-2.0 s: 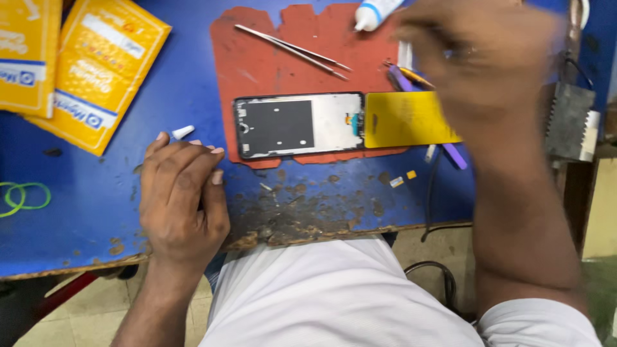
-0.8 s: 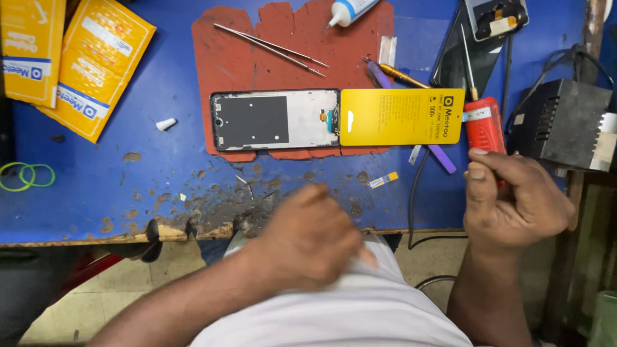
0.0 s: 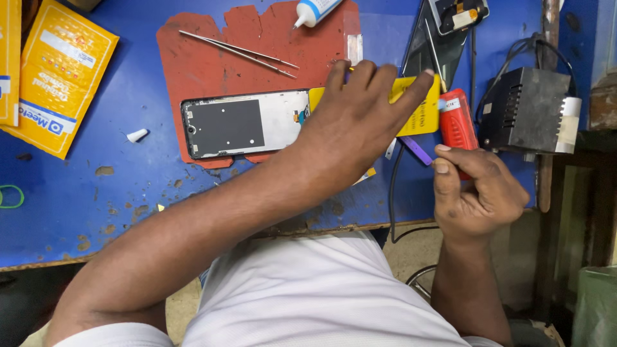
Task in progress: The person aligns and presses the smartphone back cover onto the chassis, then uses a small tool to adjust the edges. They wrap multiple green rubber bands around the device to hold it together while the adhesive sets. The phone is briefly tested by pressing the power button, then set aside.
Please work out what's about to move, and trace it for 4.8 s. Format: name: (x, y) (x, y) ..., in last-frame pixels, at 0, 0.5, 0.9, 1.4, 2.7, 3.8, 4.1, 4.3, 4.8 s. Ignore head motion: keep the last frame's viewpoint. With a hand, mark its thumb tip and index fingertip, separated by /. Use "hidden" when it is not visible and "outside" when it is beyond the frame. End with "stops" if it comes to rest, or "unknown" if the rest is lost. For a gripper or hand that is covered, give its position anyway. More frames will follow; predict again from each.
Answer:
smartphone with Meetoo replacement screen: (247, 123) (240, 124) (249, 130) (253, 139) (263, 144) (280, 143) (290, 140) (289, 138) (292, 156)
left hand: (382, 124)/(434, 58) (277, 165)/(180, 37) (248, 177)/(172, 65) (227, 180)/(169, 82) (221, 178)/(190, 94) (223, 161)/(164, 83) (221, 165)/(173, 94) (212, 163)/(140, 70) (201, 148)/(207, 117)
right hand: (438, 154)/(447, 148) (333, 145)/(340, 108) (294, 162)/(284, 103) (296, 169)/(285, 101) (297, 168)/(293, 99) (300, 168)/(292, 140) (294, 162)/(290, 111) (294, 156)/(295, 129) (282, 188)/(276, 168)

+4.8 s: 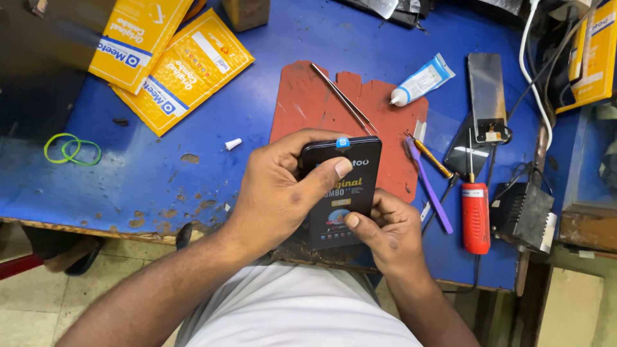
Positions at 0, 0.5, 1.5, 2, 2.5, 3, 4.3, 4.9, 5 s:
smartphone with Meetoo replacement screen: (340, 194) (341, 198) (317, 204) (335, 219) (332, 224) (329, 219) (334, 212) (338, 207) (336, 213)
small thin metal blade: (425, 211) (425, 211) (425, 211) hidden hidden hidden hidden (399, 261) (394, 271)
left hand: (342, 168)/(346, 147) (348, 173)/(350, 153) (333, 175)/(342, 151) (351, 202)/(355, 188) (351, 200)/(362, 189) (341, 190)/(354, 183) (347, 184)/(354, 178) (350, 180)/(356, 173) (351, 184)/(356, 179)
right hand: (350, 217)/(345, 200) (348, 222)/(340, 202) (335, 227)/(333, 211) (354, 188)/(362, 170) (346, 203)/(355, 195) (382, 209)/(389, 206) (485, 199)/(490, 195) (387, 285)/(403, 268) (394, 295)/(397, 285)

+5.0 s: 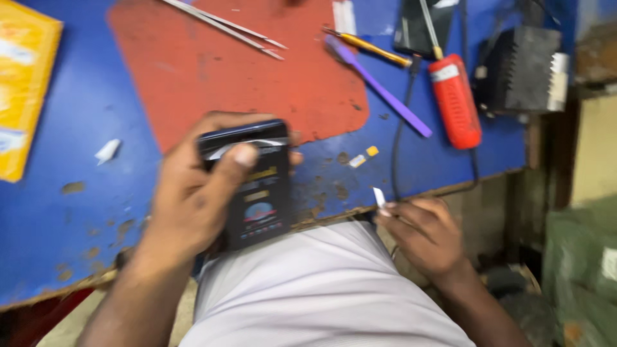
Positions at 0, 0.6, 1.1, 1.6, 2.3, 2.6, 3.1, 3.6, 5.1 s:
smartphone with Meetoo replacement screen: (253, 185) (263, 195) (267, 204) stops
small thin metal blade: (380, 199) (366, 147) (286, 156) (275, 158) (277, 158) (280, 156) (278, 160) (279, 160) (291, 154)
left hand: (253, 143)/(269, 128) (265, 152)/(289, 135) (281, 166)/(305, 146) (282, 170)/(302, 147) (284, 168)/(303, 149) (285, 171)/(305, 152) (287, 174)/(303, 148) (287, 174)/(304, 151) (277, 170)/(296, 148)
right hand: (385, 226)/(383, 216) (383, 155)/(399, 125) (311, 157)/(309, 145) (297, 161)/(295, 148) (298, 159)/(299, 151) (300, 156)/(302, 148) (304, 160)/(300, 146) (304, 162)/(302, 146) (309, 154)/(314, 144)

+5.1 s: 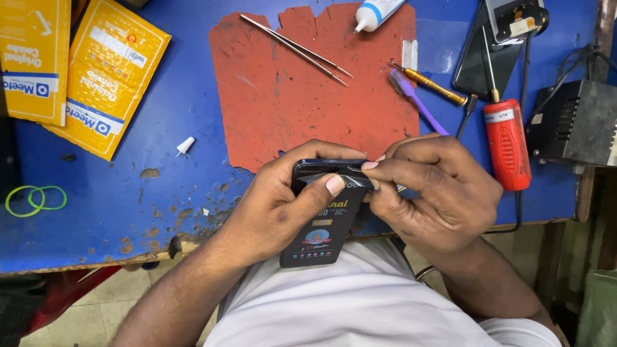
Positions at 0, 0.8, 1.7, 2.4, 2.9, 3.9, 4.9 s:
small thin metal blade: (358, 169) (354, 169) (349, 172) (343, 174) (343, 174) (366, 168) (359, 171)
right hand: (369, 170)/(379, 162) (364, 167)/(368, 160) (362, 175)/(368, 165) (358, 180)/(362, 166) (355, 179)/(361, 166) (379, 172)/(388, 160) (371, 172)/(380, 163)

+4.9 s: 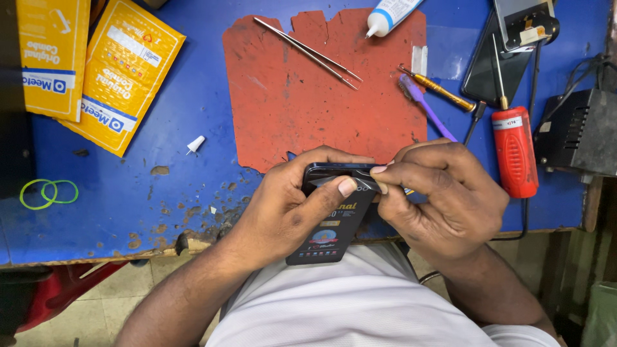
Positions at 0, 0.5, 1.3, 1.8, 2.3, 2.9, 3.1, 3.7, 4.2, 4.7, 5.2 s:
smartphone with Meetoo replacement screen: (331, 213) (330, 214) (327, 209) (334, 210) (341, 204) (340, 203) (346, 195) (376, 158) (349, 180) (325, 164) (320, 184)
small thin metal blade: (366, 173) (359, 174) (388, 133) (387, 122) stops
left hand: (352, 184)/(364, 171) (353, 185)/(365, 172) (339, 174)/(352, 166) (343, 182)/(343, 166) (342, 189)/(343, 166) (338, 184)/(339, 164) (345, 190)/(345, 166) (314, 182)/(313, 158) (312, 199)/(310, 165) (281, 180)/(286, 139) (304, 188)/(318, 150)
right hand: (378, 174)/(387, 166) (375, 175)/(381, 166) (399, 137)/(400, 127) (364, 184)/(363, 160) (374, 181)/(375, 164) (370, 183)/(371, 155) (367, 186)/(372, 158) (459, 153)/(473, 129) (394, 178)/(399, 159) (380, 173)/(383, 154) (355, 181)/(363, 156)

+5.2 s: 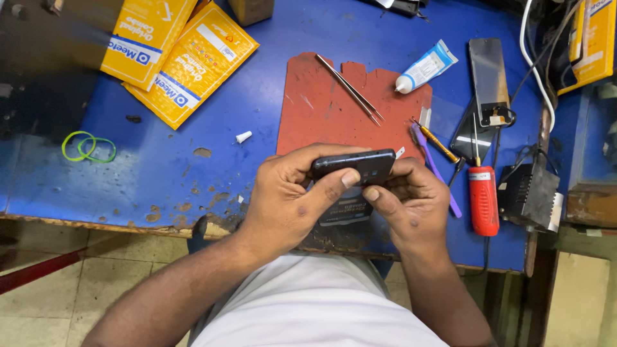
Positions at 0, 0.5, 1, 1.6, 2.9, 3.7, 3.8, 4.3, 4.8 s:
smartphone with Meetoo replacement screen: (350, 185) (304, 188) (224, 167) (216, 167) (320, 219) (328, 195) (326, 195) (290, 166) (285, 154)
small white wipe: hidden hidden hidden hidden (314, 175) (365, 143) (363, 144) (340, 185) (372, 175)
stained yellowish square pad: hidden hidden hidden hidden (336, 149) (341, 156) (341, 157) stops
left hand: (352, 177)/(363, 154) (307, 170)/(322, 137) (225, 140)/(241, 104) (220, 139)/(239, 107) (344, 198)/(346, 191) (343, 176)/(355, 153) (341, 175)/(352, 148) (293, 142)/(296, 111) (263, 126)/(270, 89)
right hand: (371, 192)/(378, 175) (339, 186)/(339, 166) unknown

